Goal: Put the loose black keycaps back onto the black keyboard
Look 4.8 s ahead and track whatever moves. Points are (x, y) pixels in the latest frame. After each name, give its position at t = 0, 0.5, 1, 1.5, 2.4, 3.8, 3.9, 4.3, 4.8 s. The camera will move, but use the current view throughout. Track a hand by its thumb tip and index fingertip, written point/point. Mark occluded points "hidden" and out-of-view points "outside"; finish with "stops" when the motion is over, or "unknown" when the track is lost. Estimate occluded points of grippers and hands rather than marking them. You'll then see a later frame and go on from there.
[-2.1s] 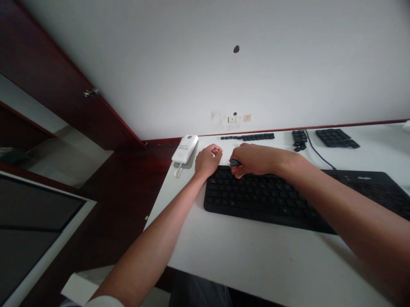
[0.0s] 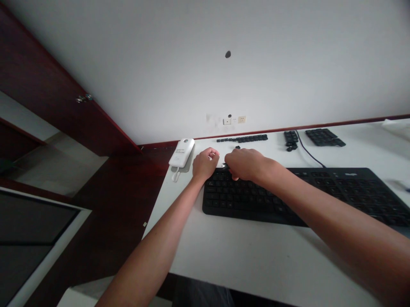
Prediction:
small dark metal prying tool: (233, 149) (239, 138) (241, 142) (242, 146) (233, 164) (233, 166) (233, 166) (232, 167) (235, 164)

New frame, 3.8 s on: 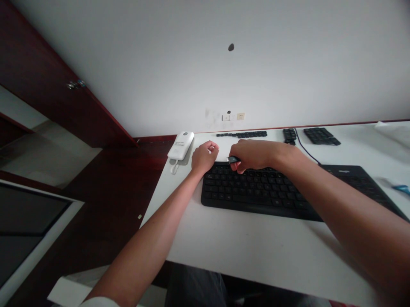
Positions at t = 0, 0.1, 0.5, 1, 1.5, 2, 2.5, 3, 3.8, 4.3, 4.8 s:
small dark metal prying tool: (233, 159) (232, 159) (232, 161) (234, 158) (234, 140) (257, 136) (245, 145) (242, 149) stops
right hand: (241, 170)/(238, 170) (241, 170)/(238, 170) (243, 169)/(240, 172) (240, 170)/(238, 167) (218, 156)/(226, 154) (233, 142)/(254, 147) (226, 151)/(246, 157) (222, 157)/(243, 162) stops

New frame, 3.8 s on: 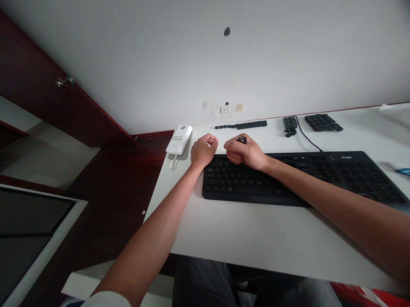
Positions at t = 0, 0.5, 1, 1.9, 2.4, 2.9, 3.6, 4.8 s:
right hand: (221, 148)/(243, 153) (222, 149)/(243, 154) (222, 151)/(241, 156) (222, 146)/(243, 152) (227, 141)/(244, 146) (241, 127)/(258, 136) (222, 150)/(242, 157) (223, 146)/(244, 153)

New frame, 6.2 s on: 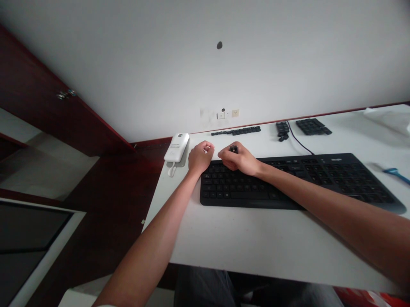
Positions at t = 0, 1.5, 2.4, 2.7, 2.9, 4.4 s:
small dark metal prying tool: (233, 149) (237, 136) (244, 141) (246, 140) (247, 144) (242, 153)
black keycap: hidden (243, 142) (239, 146) (239, 147) (240, 157) hidden
right hand: (216, 155)/(235, 163) (243, 141)/(234, 139) (242, 146)/(234, 145) (241, 147)/(235, 147) (243, 158)/(238, 157) (243, 168)/(237, 164)

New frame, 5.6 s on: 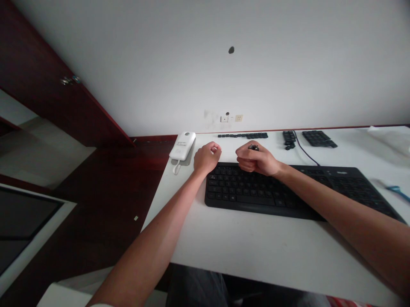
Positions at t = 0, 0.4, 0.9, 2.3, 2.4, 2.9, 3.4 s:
small dark metal prying tool: (254, 148) (252, 149) (252, 149) (262, 141) (259, 144) (254, 149) (253, 149)
right hand: (235, 154)/(254, 161) (236, 159)/(255, 161) (236, 160)/(255, 161) (244, 153)/(262, 154) (242, 156)/(260, 156) (238, 159)/(257, 160) (237, 159)/(256, 161)

